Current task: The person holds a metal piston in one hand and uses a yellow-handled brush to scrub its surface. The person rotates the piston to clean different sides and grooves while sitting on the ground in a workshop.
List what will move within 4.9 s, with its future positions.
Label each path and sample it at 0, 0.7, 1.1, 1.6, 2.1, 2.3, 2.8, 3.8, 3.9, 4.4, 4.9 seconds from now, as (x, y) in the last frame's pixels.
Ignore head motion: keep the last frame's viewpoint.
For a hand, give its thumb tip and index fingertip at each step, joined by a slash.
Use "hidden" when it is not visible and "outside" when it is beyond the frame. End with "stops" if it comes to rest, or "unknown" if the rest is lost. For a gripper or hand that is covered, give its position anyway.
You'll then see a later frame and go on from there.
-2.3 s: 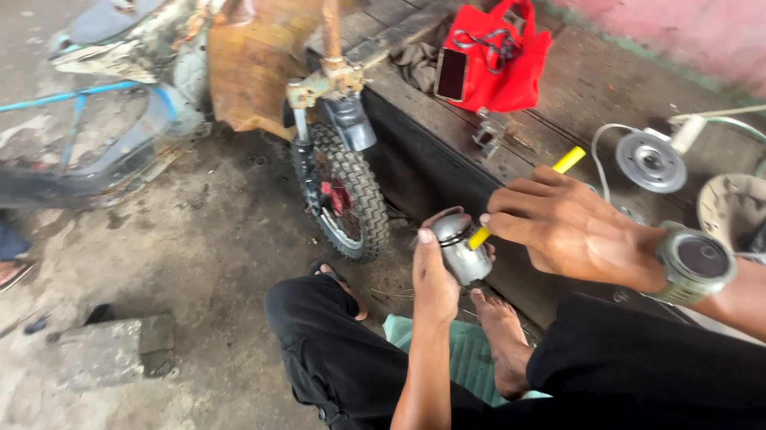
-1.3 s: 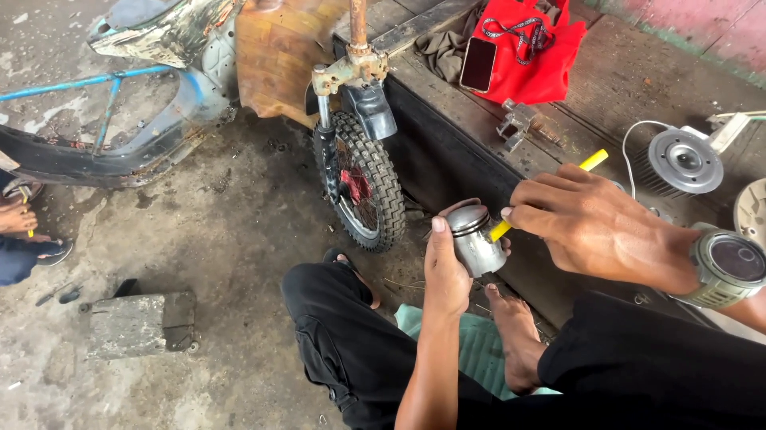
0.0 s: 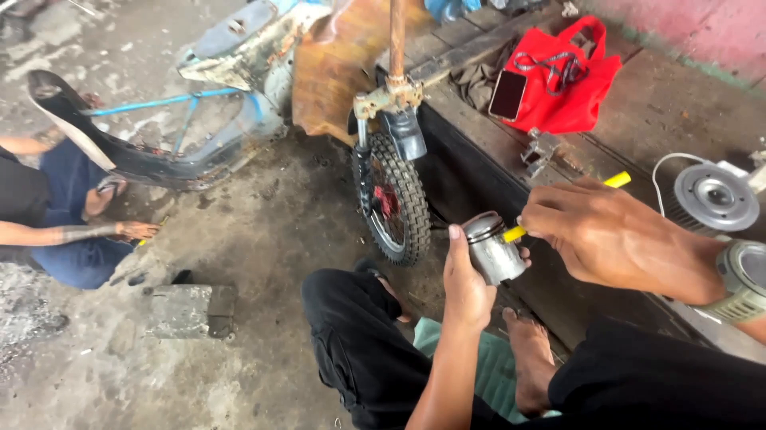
silver metal piston: (493, 248) (512, 249) (506, 249) (494, 247) (504, 244) (510, 244) (515, 255) (502, 253) (498, 254) stops
yellow-handled brush: (564, 208) (588, 205) (580, 207) (565, 210) (580, 218) (587, 218) (586, 230) (568, 229) (568, 223) (565, 226) (570, 217)
left hand: (453, 226)/(499, 216) (466, 225)/(519, 215) (460, 226)/(513, 219) (452, 225)/(500, 216) (466, 214)/(515, 215) (473, 215)/(520, 214) (476, 231)/(521, 224) (467, 233)/(508, 224) (461, 233)/(504, 222) stops
right hand: (565, 225)/(546, 238) (571, 227)/(573, 237) (560, 228)/(565, 238) (542, 231)/(549, 240) (559, 230)/(561, 242) (565, 232)/(557, 238) (565, 246)/(558, 249) (546, 248)/(537, 249) (549, 240)/(539, 242) (545, 243)/(536, 245) (552, 230)/(543, 234)

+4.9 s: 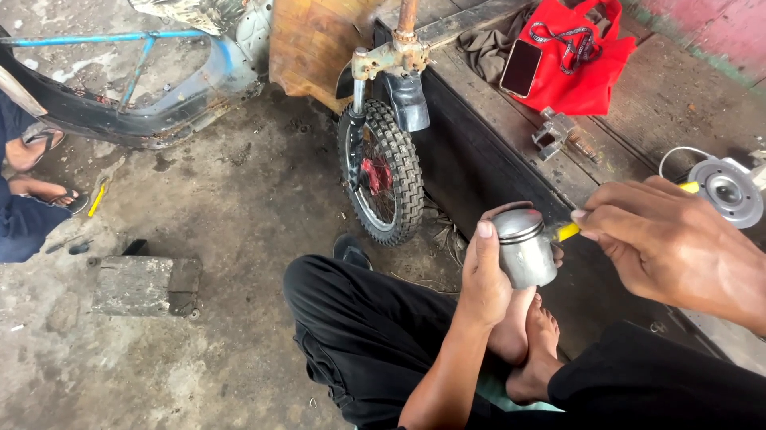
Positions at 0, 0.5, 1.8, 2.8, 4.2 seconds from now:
silver metal piston: (524, 248) (528, 249) (520, 248) (499, 246) (504, 246)
yellow-handled brush: (624, 211) (611, 224) (605, 221) (581, 210) (586, 214)
left hand: (484, 223)/(530, 211) (489, 222)/(535, 213) (480, 222)/(526, 211) (459, 224)/(503, 206) (472, 225)/(505, 208)
right hand: (599, 225)/(588, 228) (584, 246)/(570, 244) (579, 239)/(565, 239) (559, 227)/(546, 227) (563, 231)/(550, 231)

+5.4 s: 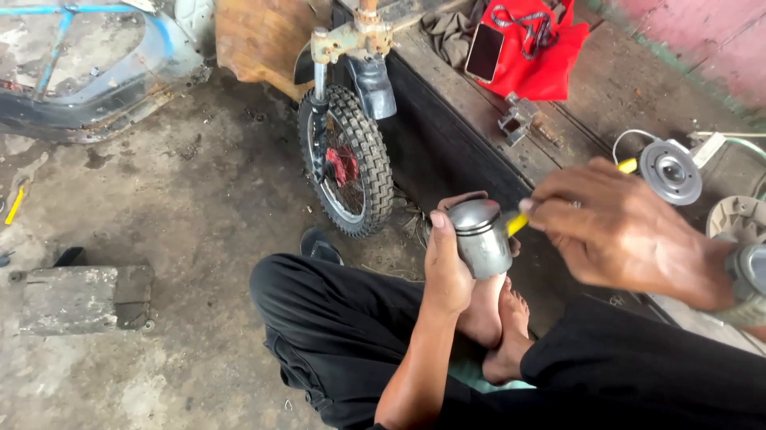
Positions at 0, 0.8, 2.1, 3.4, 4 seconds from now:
left hand: (435, 215)/(486, 201) (437, 214)/(480, 198) (434, 217)/(473, 203) (436, 216)/(470, 204) (447, 217)/(477, 202)
right hand: (546, 218)/(533, 221) (552, 209)/(535, 225) (546, 211)/(535, 211) (530, 217)/(520, 211) (535, 224)/(519, 215)

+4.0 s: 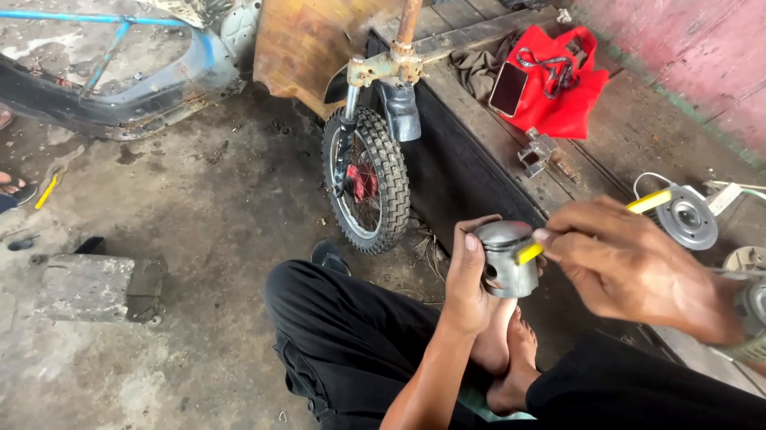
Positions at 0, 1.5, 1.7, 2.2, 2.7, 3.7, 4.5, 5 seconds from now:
silver metal piston: (507, 259) (495, 258) (499, 258) (497, 257) (498, 256) (482, 260) (500, 262) (495, 261)
yellow-handled brush: (591, 227) (592, 226) (583, 234) (595, 227) (588, 226) (572, 228) (584, 241) (581, 234)
left hand: (472, 238)/(500, 227) (466, 244)/(483, 229) (474, 247)/(485, 229) (468, 246)/(482, 228) (470, 247)/(482, 223) (451, 249)/(467, 222) (469, 251)/(485, 224) (457, 249)/(479, 225)

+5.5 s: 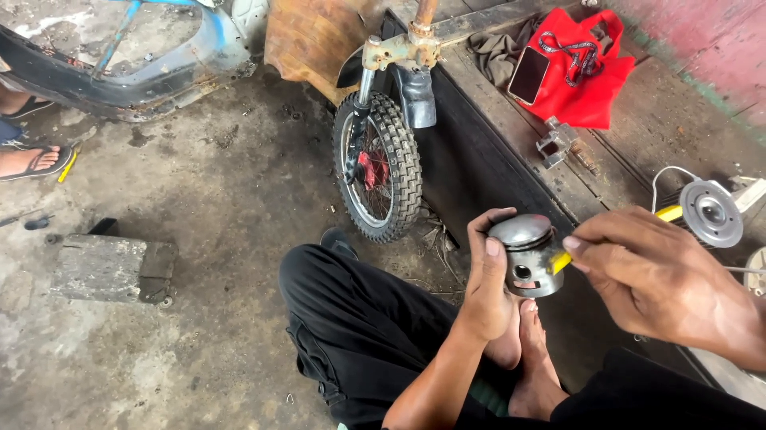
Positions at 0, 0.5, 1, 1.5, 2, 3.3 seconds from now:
yellow-handled brush: (614, 239) (622, 228) (611, 238) (620, 227) (619, 217) (618, 219)
right hand: (585, 261)/(572, 250) (595, 246)/(582, 240) (583, 262)/(569, 254) (595, 246)/(582, 237) (593, 238)/(583, 231) (595, 241)/(582, 229)

